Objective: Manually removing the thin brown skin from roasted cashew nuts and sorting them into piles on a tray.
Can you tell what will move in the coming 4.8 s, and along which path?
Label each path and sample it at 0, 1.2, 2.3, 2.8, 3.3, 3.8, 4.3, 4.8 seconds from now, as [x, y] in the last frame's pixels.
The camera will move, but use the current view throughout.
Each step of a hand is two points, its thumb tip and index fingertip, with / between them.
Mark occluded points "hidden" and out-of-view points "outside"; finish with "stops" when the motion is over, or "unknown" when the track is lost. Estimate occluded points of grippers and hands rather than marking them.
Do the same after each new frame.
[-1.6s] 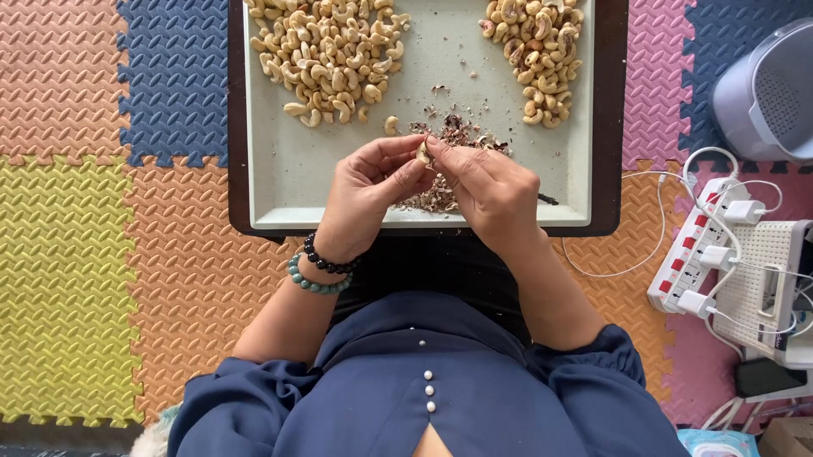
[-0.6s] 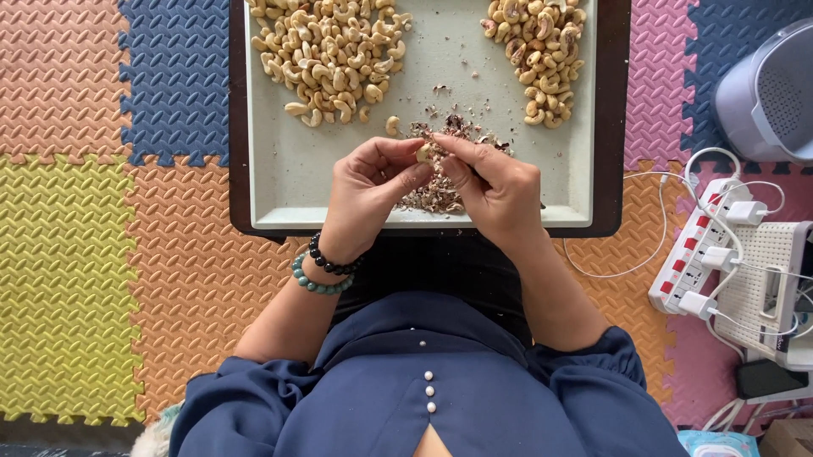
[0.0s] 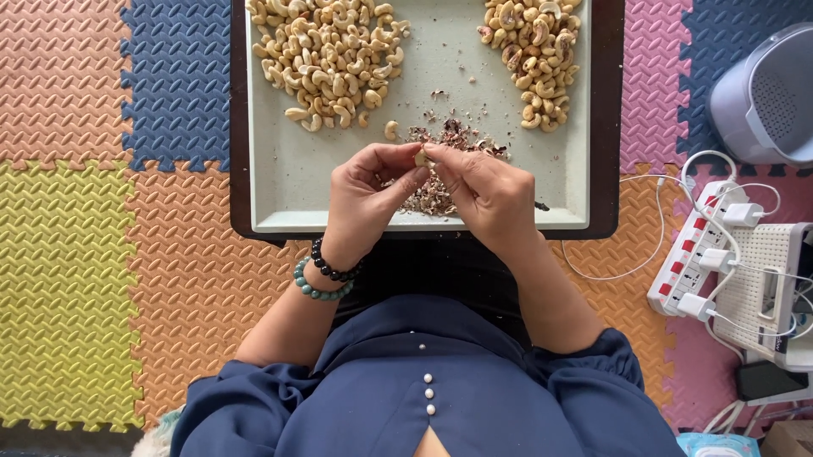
cashew nut: [420, 157] [427, 161] [414, 157] [419, 154] [433, 153] [436, 135] [433, 127] [429, 138]
left hand: [426, 173]/[415, 148] [425, 171]/[421, 140] [403, 148]/[414, 145] [409, 146]/[418, 144] [424, 151]/[430, 145] [426, 138]/[434, 126] [418, 129]/[429, 115] [416, 134]/[429, 124]
right hand: [440, 162]/[427, 150] [435, 173]/[429, 147] [434, 175]/[424, 164] [439, 169]/[428, 157] [448, 164]/[441, 156] [455, 146]/[446, 138] [455, 147]/[453, 120] [448, 158]/[440, 144]

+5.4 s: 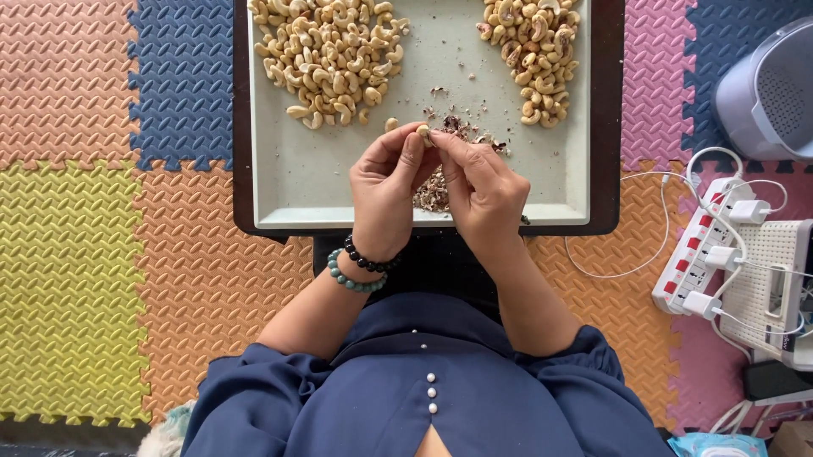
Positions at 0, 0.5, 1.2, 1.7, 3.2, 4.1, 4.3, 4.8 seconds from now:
small black-handled peeling knife: [471, 179] [475, 178] [477, 182] [480, 179] [498, 184] [568, 175] [566, 161] [568, 158]
cashew nut: [423, 133] [424, 135] [426, 142] [429, 150] [428, 167] hidden hidden hidden
left hand: [415, 139]/[421, 126] [410, 139]/[415, 122] [424, 159]/[421, 130] [428, 163]/[425, 134] [434, 178]/[425, 159] [379, 105]/[375, 68] [486, 90]/[497, 89] [502, 90]/[518, 60]
right hand: [445, 147]/[432, 133] [442, 152]/[435, 134] [440, 155]/[432, 149] [439, 159]/[435, 133] [447, 168]/[428, 146] [525, 136]/[524, 118] [548, 134]/[552, 111] [549, 131]/[560, 109]

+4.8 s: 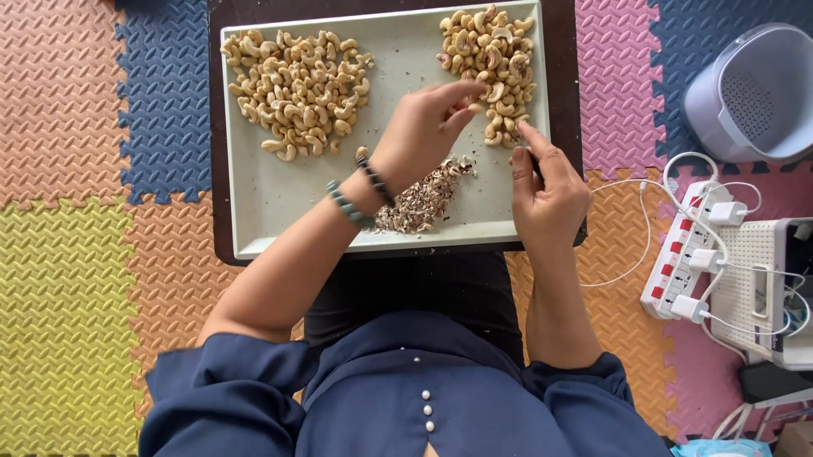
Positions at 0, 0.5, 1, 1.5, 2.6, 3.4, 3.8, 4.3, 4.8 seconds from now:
small black-handled peeling knife: [539, 175] [468, 195] [456, 201] [457, 204] [460, 208] [466, 204] [479, 206] [510, 198] [501, 194]
cashew nut: [476, 107] [427, 164] [415, 172] [413, 176] [409, 181] [410, 183] [407, 172] hidden hidden
left hand: [473, 113]/[486, 85] [418, 175]/[425, 149] [408, 180]/[416, 160] [405, 184]/[412, 162] [409, 186]/[409, 163] [416, 190]/[410, 162] [412, 173]/[412, 151] [476, 85]/[479, 80] [438, 150]/[447, 131]
right hand: [518, 150]/[527, 129] [430, 175]/[426, 151] [425, 183]/[417, 161] [424, 188]/[416, 166] [421, 189]/[407, 176] [434, 184]/[427, 171] [445, 180]/[435, 168] [487, 176]/[482, 160] [465, 172]/[465, 154]

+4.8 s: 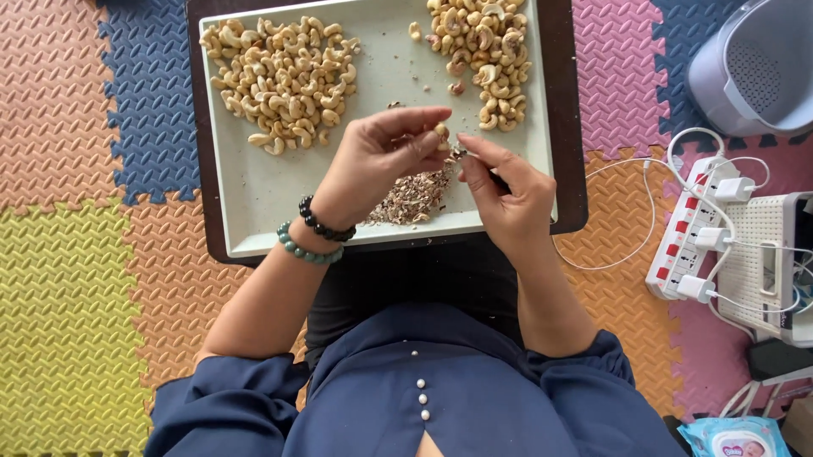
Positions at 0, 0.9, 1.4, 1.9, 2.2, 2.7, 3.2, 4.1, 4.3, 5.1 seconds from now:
small black-handled peeling knife: [499, 182] [465, 201] [462, 189] [455, 193] [449, 192] [445, 191] [448, 197] [449, 195] [458, 194] [452, 190]
cashew nut: [441, 133] [416, 167] [408, 158] [412, 166] [408, 169] [404, 170] [403, 170] [402, 173] [403, 176] [400, 170]
left hand: [433, 137]/[442, 116] [410, 172]/[414, 158] [397, 160]/[401, 141] [408, 180]/[404, 151] [410, 183]/[405, 157] [409, 184]/[402, 157] [410, 185]/[401, 157] [407, 190]/[389, 142] [406, 193]/[390, 146] [398, 177]/[402, 156]
right hand: [462, 159]/[461, 140] [425, 177]/[417, 166] [435, 166]/[425, 148] [417, 180]/[413, 155] [415, 178]/[406, 157] [413, 180]/[405, 161] [411, 184]/[406, 162] [412, 185]/[405, 165] [412, 180]/[403, 170] [418, 173]/[409, 156]

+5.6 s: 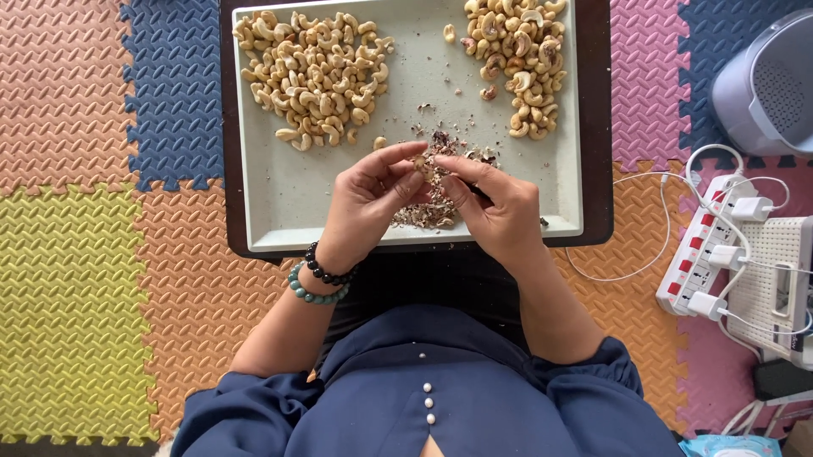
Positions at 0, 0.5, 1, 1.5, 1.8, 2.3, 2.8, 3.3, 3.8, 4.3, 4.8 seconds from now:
left hand: [416, 174]/[418, 144] [424, 184]/[422, 151] [426, 187]/[422, 157] [427, 187]/[422, 157] [427, 192]/[424, 162] [420, 185]/[425, 153] [424, 182]/[429, 157] [421, 179]/[424, 152] [411, 169]/[423, 143] [402, 152]/[415, 146] [405, 156]/[419, 149]
right hand: [445, 177]/[440, 159] [433, 182]/[428, 160] [433, 180]/[425, 169] [434, 183]/[425, 165] [434, 180]/[420, 167] [429, 187]/[425, 158] [437, 178]/[422, 161] [430, 179]/[419, 163] [436, 171]/[427, 151] [435, 174]/[427, 160] [434, 183]/[427, 169]

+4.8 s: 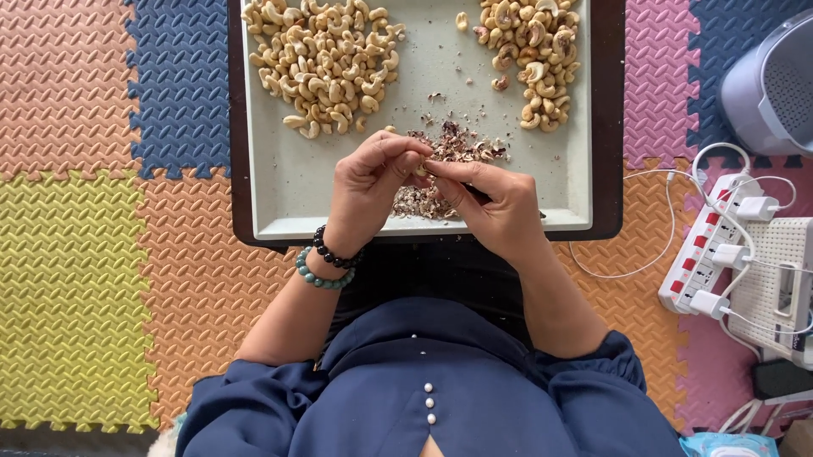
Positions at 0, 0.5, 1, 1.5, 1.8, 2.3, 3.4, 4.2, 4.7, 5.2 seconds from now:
small black-handled peeling knife: [476, 192] [474, 191] [477, 189] [496, 184] [481, 191] [480, 187] [494, 183] [495, 185] [495, 186] [502, 185]
cashew nut: [420, 169] [422, 170] [427, 168] [426, 170] [425, 170] [424, 155] [428, 148] [447, 149] [441, 150] [440, 147]
left hand: [411, 150]/[425, 144] [412, 152]/[425, 152] [419, 147]/[431, 150] [417, 149]/[431, 158] [416, 149]/[429, 157] [408, 141]/[419, 138] [423, 164]/[419, 132] [447, 164]/[444, 128] [434, 162]/[434, 134] [432, 158]/[434, 137]
right hand: [440, 179]/[433, 164] [435, 180]/[431, 169] [441, 177]/[434, 156] [448, 169]/[426, 152] [441, 180]/[432, 157] [436, 177]/[435, 157] [441, 160]/[430, 141] [462, 166]/[458, 143] stops

